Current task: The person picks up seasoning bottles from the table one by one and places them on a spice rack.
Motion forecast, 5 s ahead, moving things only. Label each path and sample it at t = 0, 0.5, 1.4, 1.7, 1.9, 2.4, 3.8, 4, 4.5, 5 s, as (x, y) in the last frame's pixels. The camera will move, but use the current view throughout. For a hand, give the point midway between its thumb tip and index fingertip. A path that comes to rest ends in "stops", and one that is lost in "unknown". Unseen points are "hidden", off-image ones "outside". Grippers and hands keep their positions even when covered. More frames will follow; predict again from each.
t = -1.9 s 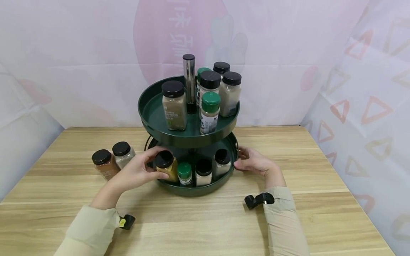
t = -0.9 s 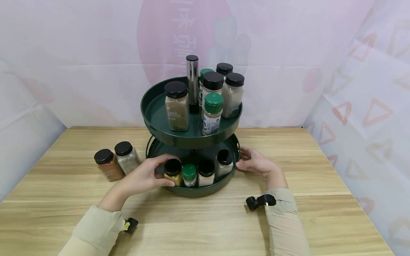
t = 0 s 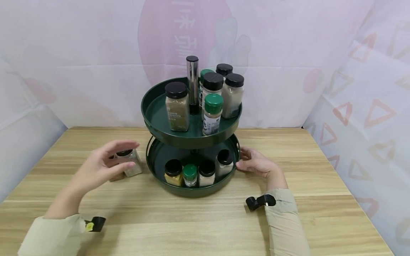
black-lidded jar of red-brown spice: (112, 168) (112, 168) (109, 164) (109, 165) (108, 165) (109, 165) (107, 169) (108, 170) (112, 171) (122, 163)
left hand: (130, 154) (101, 150) (105, 160) (106, 161) (107, 161) (106, 162) (106, 168) (106, 168) (110, 169) (120, 164)

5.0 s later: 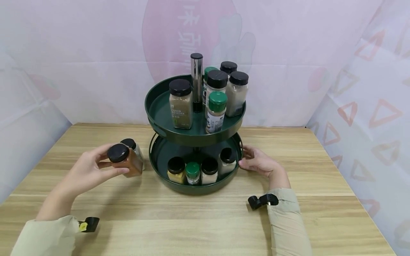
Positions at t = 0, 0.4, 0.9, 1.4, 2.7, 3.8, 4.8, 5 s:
black-lidded jar of red-brown spice: (125, 160) (138, 151) (153, 145) (159, 152) (164, 160) stops
left hand: (123, 160) (136, 151) (151, 143) (158, 152) (162, 160) (147, 153) (121, 153) (123, 152)

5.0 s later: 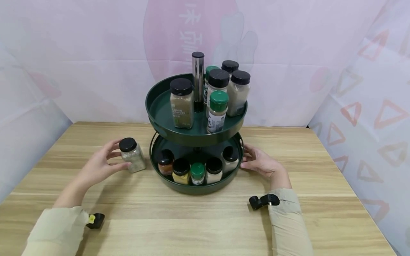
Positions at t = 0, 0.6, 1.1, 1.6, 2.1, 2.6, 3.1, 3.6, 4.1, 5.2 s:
black-lidded jar of pale gray seasoning: (133, 155) (132, 155) (132, 155) (132, 156) (130, 157) (131, 151) (132, 144) (138, 137) (153, 139) hidden
left hand: (124, 151) (129, 150) (129, 150) (129, 151) (127, 152) (127, 147) (127, 140) (134, 134) (151, 138) unknown

